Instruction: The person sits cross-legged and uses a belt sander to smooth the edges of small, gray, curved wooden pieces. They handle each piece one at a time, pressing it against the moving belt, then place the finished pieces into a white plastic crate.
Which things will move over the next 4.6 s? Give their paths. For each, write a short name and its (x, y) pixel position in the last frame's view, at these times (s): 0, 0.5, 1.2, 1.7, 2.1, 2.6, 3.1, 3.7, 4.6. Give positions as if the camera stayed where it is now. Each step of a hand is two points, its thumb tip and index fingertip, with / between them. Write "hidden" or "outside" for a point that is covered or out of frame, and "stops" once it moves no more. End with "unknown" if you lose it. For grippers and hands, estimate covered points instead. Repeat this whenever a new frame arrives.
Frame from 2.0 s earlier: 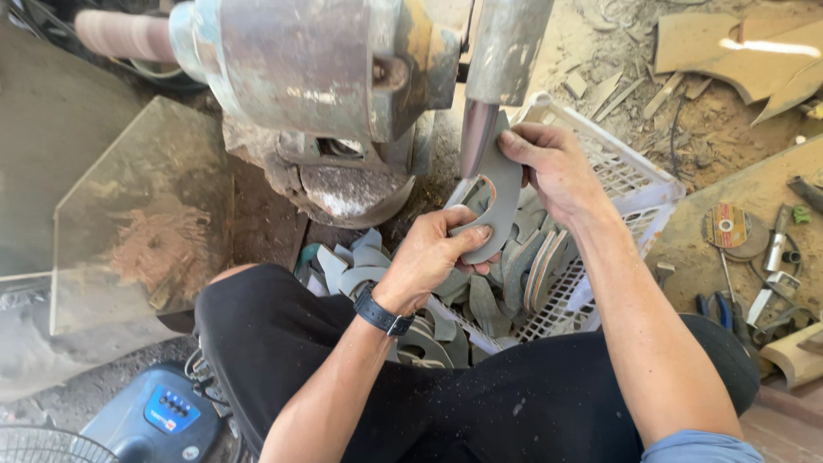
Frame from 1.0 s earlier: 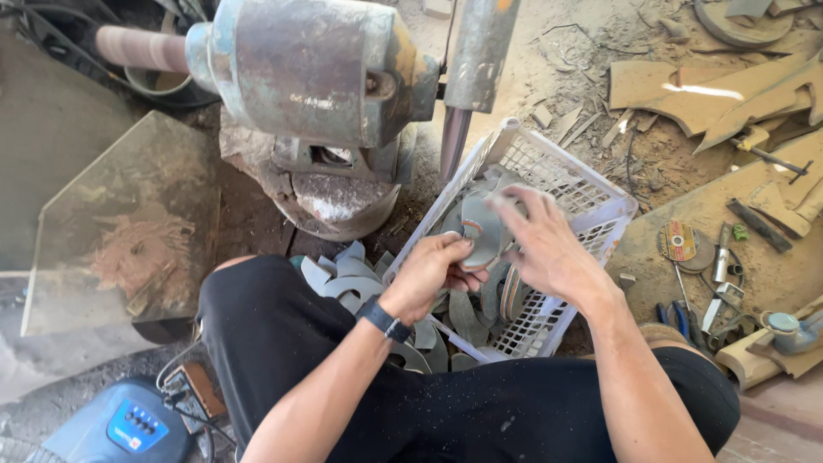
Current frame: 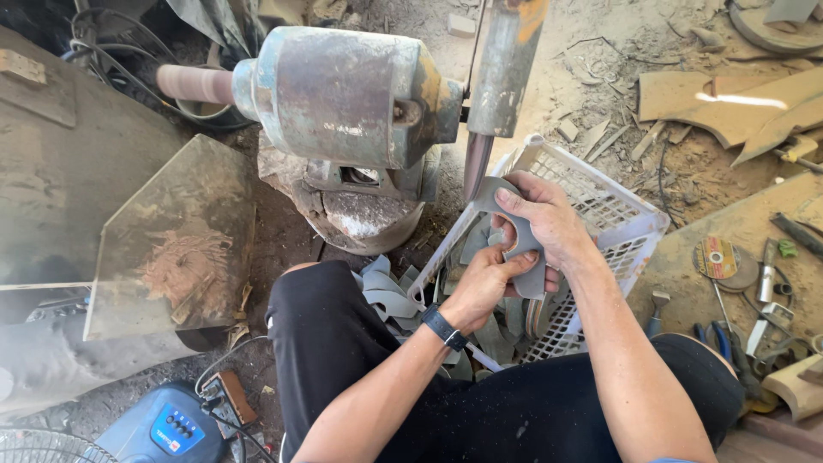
gray curved wooden piece with notch: (519, 234) (520, 219) (517, 226) (520, 245) (531, 234) (518, 221) (517, 216) (519, 209) (504, 218)
left hand: (532, 252)/(543, 261) (533, 234)/(546, 239) (530, 242)/(545, 246) (521, 282)/(514, 277) (537, 288)/(504, 249) (545, 261)/(555, 257) (566, 233)/(579, 229) (577, 222)/(581, 211) (546, 249)/(557, 254)
right hand: (498, 193)/(490, 195) (493, 176)/(485, 178) (490, 183)/(483, 186) (528, 226)/(513, 222) (529, 199)/(526, 199) (516, 196)/(512, 181) (501, 194)/(501, 190) (497, 186)/(502, 185) (494, 178)/(492, 183)

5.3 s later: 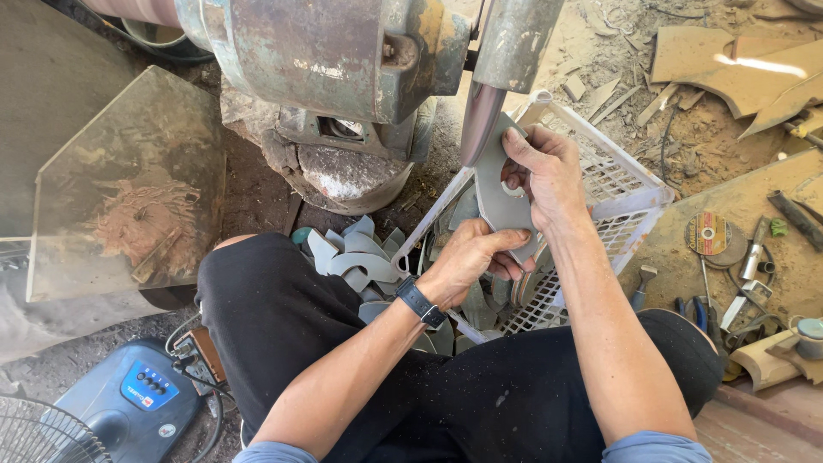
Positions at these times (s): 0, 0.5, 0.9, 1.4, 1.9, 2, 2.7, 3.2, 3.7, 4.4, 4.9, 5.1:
gray curved wooden piece with notch: (496, 188) (509, 167) (512, 153) (513, 135) (517, 135) (520, 144) (515, 218) (501, 193) (492, 177) (501, 192) (534, 267) (534, 270)
left hand: (521, 231)/(529, 247) (514, 214)/(515, 235) (511, 201)/(513, 219) (511, 188)/(515, 205) (508, 205)/(498, 213) (507, 213)/(493, 220) (485, 227)/(462, 217) (484, 208)/(482, 199) (479, 199)/(478, 200) (456, 230)/(455, 228) (456, 283)/(449, 263) (461, 278)/(453, 266)
right hand: (509, 132)/(506, 146) (525, 113)/(514, 132) (534, 101)/(524, 121) (542, 90)/(531, 117) (561, 105)/(533, 111) (563, 117)/(534, 121) (517, 197)/(526, 163) (517, 168)/(519, 146) (511, 161)/(513, 139) (538, 175)/(528, 167) (534, 263)/(557, 250) (524, 251)/(555, 235)

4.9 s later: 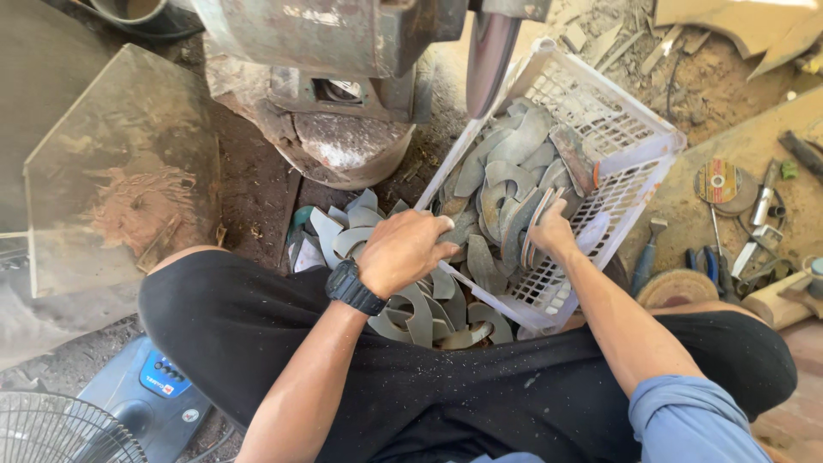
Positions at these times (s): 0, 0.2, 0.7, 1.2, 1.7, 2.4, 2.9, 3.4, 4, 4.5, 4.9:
gray curved wooden piece with notch: (554, 184) (549, 190) (511, 158) (499, 164) (498, 145) (507, 129) (500, 146) (501, 161) (518, 161) (509, 145) (512, 129)
left hand: (457, 250)/(449, 230) (462, 245)/(452, 233) (500, 211)/(495, 203) (511, 188)/(527, 197) (511, 165)/(524, 175) (519, 138)/(531, 153) (513, 167)/(527, 178) (506, 220)/(499, 230) (472, 177)/(514, 191) (494, 181)/(508, 182) (495, 163)/(509, 166)
right hand: (535, 226)/(558, 211) (525, 214)/(556, 195) (533, 145)/(529, 121) (502, 115)/(491, 107) (501, 88)/(491, 79) (510, 54)/(499, 47) (502, 88)/(492, 82) (524, 128)/(501, 126) (530, 114)/(516, 102) (509, 101)/(498, 91) (512, 82)/(501, 73)

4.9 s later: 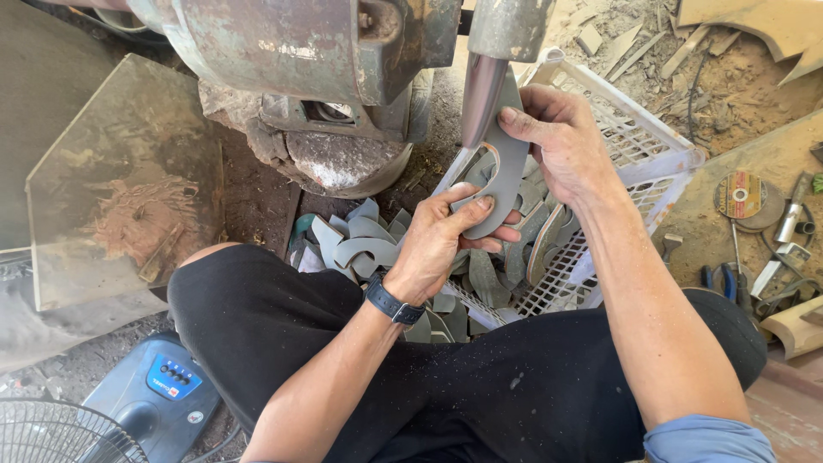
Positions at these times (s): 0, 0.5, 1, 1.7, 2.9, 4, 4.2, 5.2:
gray curved wooden piece with notch: (507, 158) (512, 149) (512, 190) (537, 180) (543, 167) (509, 150) (500, 164) (528, 186)
left hand: (487, 195)/(503, 196) (489, 179)/(504, 179) (504, 238)/(516, 231) (567, 220)/(581, 210) (572, 207)/(575, 209) (488, 192)/(493, 197) (481, 195)/(490, 211) (547, 214)/(564, 220)
right hand: (505, 115)/(495, 105) (509, 96)/(502, 85) (506, 148)/(494, 143) (498, 141)/(489, 131) (494, 125)/(485, 120) (511, 83)/(500, 95) (524, 119)/(518, 116) (507, 137)/(494, 136)

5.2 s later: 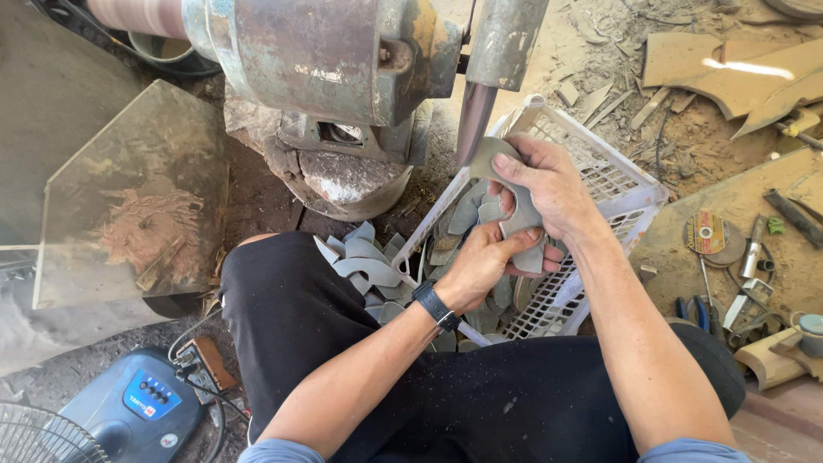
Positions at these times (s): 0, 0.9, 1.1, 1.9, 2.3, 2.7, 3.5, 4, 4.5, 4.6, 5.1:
gray curved wooden piece with notch: (517, 203) (518, 184) (516, 189) (526, 202) (525, 199) (527, 194) (522, 181) (523, 186) (514, 197) (510, 197) (501, 192)
left hand: (534, 230)/(549, 237) (532, 209)/(547, 215) (529, 216)/(544, 223) (537, 260)/(495, 221) (548, 239)/(556, 240) (582, 211)/(595, 204) (588, 202)/(590, 178) (579, 209)/(588, 203) (556, 228)/(567, 229) (549, 230)/(560, 231) (532, 231)/(539, 240)
right hand: (499, 158)/(488, 158) (490, 132)/(482, 136) (488, 141)/(480, 147) (527, 160)/(519, 167) (523, 166)/(517, 148) (510, 169)/(509, 159) (501, 155)/(502, 150) (500, 148)/(499, 148) (498, 144)/(499, 151) (498, 144)/(498, 150) (505, 133)/(505, 146)

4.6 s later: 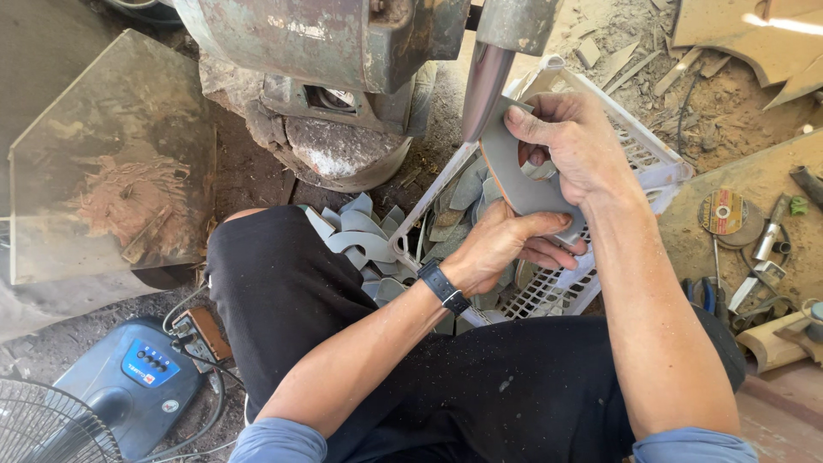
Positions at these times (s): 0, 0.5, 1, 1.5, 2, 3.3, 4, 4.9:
gray curved wooden piece with notch: (519, 176) (510, 171) (506, 160) (508, 147) (507, 140) (508, 175) (527, 160) (507, 159)
left hand: (561, 214)/(571, 215) (542, 215)/(549, 224) (533, 208)/(539, 226) (524, 196)/(527, 219) (520, 181)/(522, 198) (514, 207)/(511, 233) (501, 199)/(491, 179) (487, 188)/(484, 179)
right hand: (509, 116)/(507, 124) (516, 104)/(516, 119) (525, 90)/(518, 106) (537, 74)/(527, 102) (547, 63)/(533, 88) (534, 196)/(518, 171) (548, 153)/(534, 153) (520, 142)/(515, 124)

